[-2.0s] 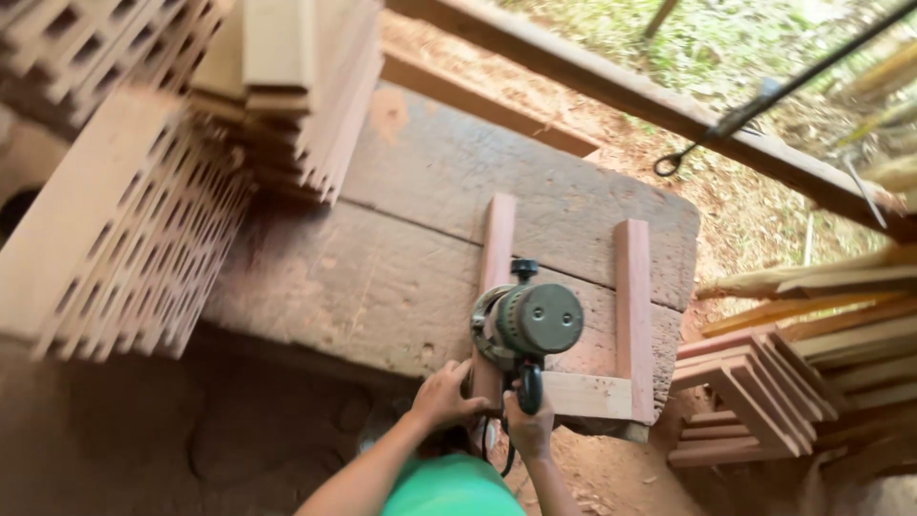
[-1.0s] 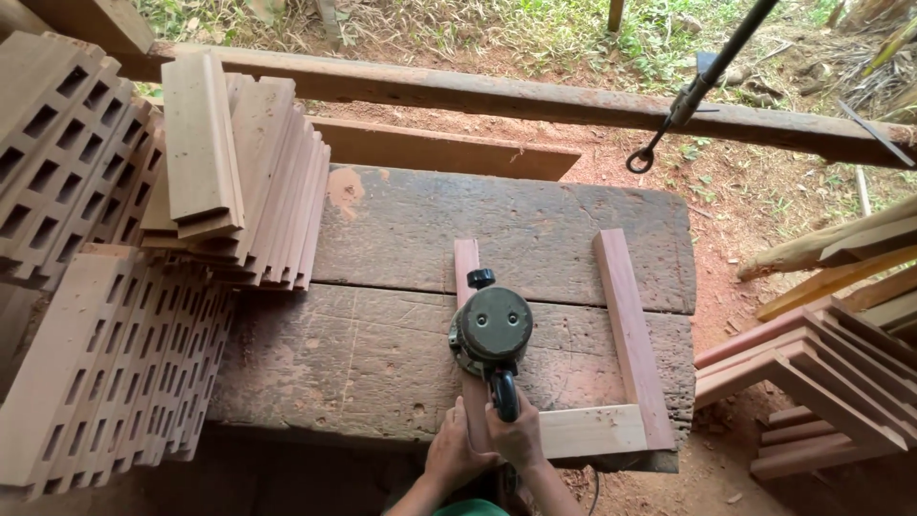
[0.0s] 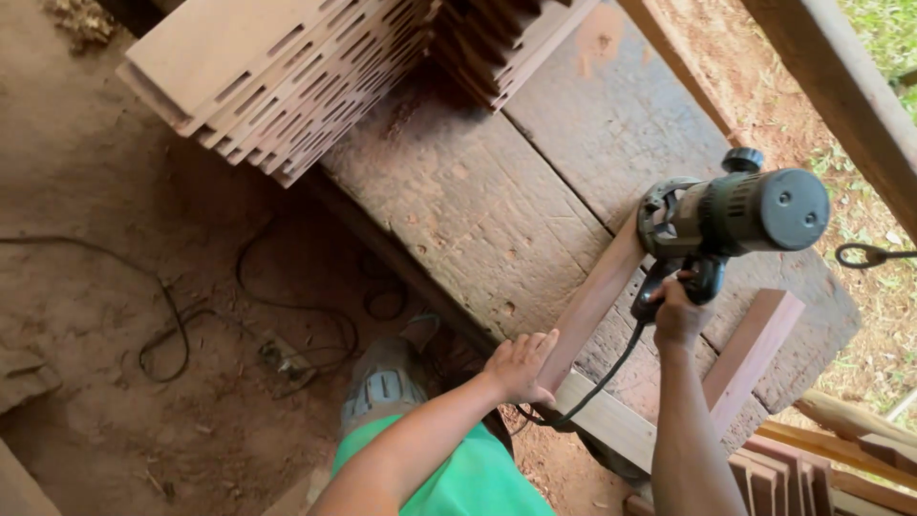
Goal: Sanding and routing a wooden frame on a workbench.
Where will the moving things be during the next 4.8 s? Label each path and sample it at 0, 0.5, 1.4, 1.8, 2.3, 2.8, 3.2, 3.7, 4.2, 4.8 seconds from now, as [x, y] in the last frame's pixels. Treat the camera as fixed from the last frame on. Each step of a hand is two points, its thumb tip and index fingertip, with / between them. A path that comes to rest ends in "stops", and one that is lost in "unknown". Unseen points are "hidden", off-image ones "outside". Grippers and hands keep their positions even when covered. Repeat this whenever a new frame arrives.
dark green handheld electric router: [731, 218] [736, 215] [612, 348] [599, 358] [585, 354] [603, 362] [633, 385] [668, 411] [691, 434] [703, 442]
left hand: [549, 408]/[554, 330] [549, 418]/[550, 338] [568, 358]/[549, 317] [555, 348]/[538, 319] [559, 350]/[538, 317] [544, 361]/[521, 319] [538, 357]/[521, 319] [541, 358]/[524, 319] [540, 360]/[524, 321] [559, 366]/[557, 330]
right hand: [667, 285]/[682, 276] [671, 283]/[685, 272] [560, 412]/[568, 403] [553, 421]/[563, 413] [547, 423]/[556, 415] [558, 428]/[569, 420] [582, 446]/[593, 439] [604, 461]/[616, 458] [621, 471]/[631, 469] [631, 476]/[641, 474]

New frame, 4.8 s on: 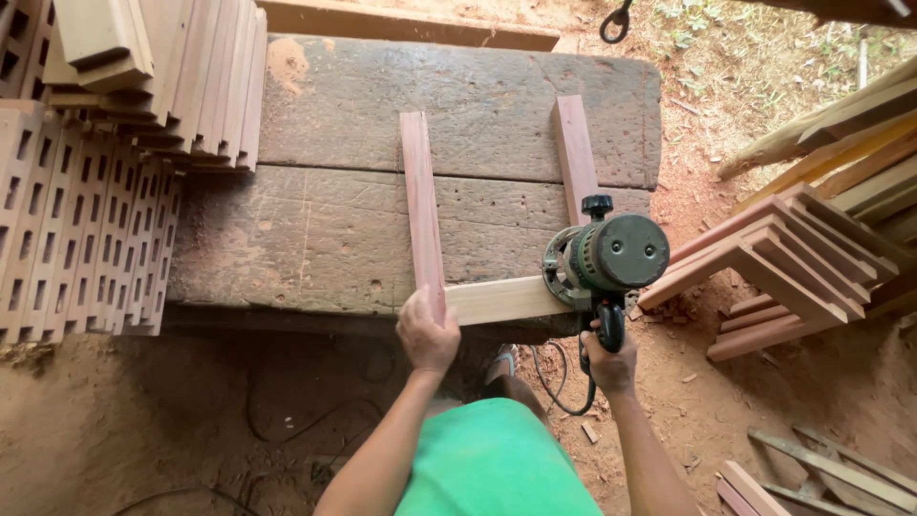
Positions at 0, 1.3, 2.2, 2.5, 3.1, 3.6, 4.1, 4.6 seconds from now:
dark green handheld electric router: [608, 259] [564, 271] [477, 280] [459, 282] [441, 280] [484, 275] [552, 272] [587, 270]
left hand: [456, 308]/[429, 286] [575, 215]/[567, 215] [482, 223]/[478, 221] [461, 225]/[456, 223] [443, 222]/[435, 220] [486, 217]/[479, 215] [558, 217]/[548, 214] [594, 213]/[584, 211]
right hand: [584, 335]/[590, 326] [554, 344]/[562, 336] [484, 355]/[493, 345] [468, 356]/[477, 344] [457, 354]/[464, 340] [494, 352]/[502, 340] [553, 351]/[561, 341] [591, 344]/[598, 336]

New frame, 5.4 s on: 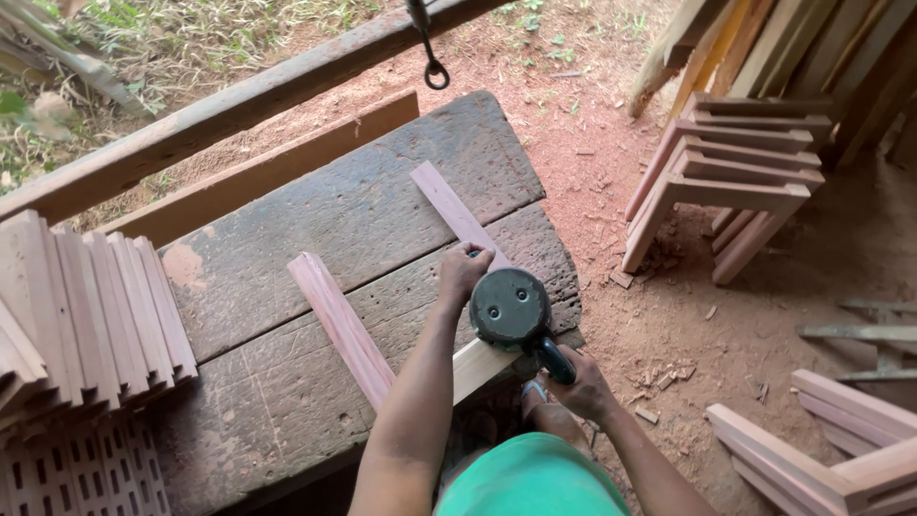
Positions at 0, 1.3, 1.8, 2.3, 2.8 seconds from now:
dark green handheld electric router: [509, 310] [399, 183] [366, 155] [360, 139] [501, 163]
left hand: [492, 254]/[487, 251] [425, 338]/[424, 354] [424, 335]/[423, 354] [430, 339]/[427, 355] [429, 344]/[427, 359]
right hand: [545, 381]/[548, 370] [437, 237]/[440, 232] [405, 204]/[407, 200] [394, 192]/[399, 189] [530, 220]/[537, 221]

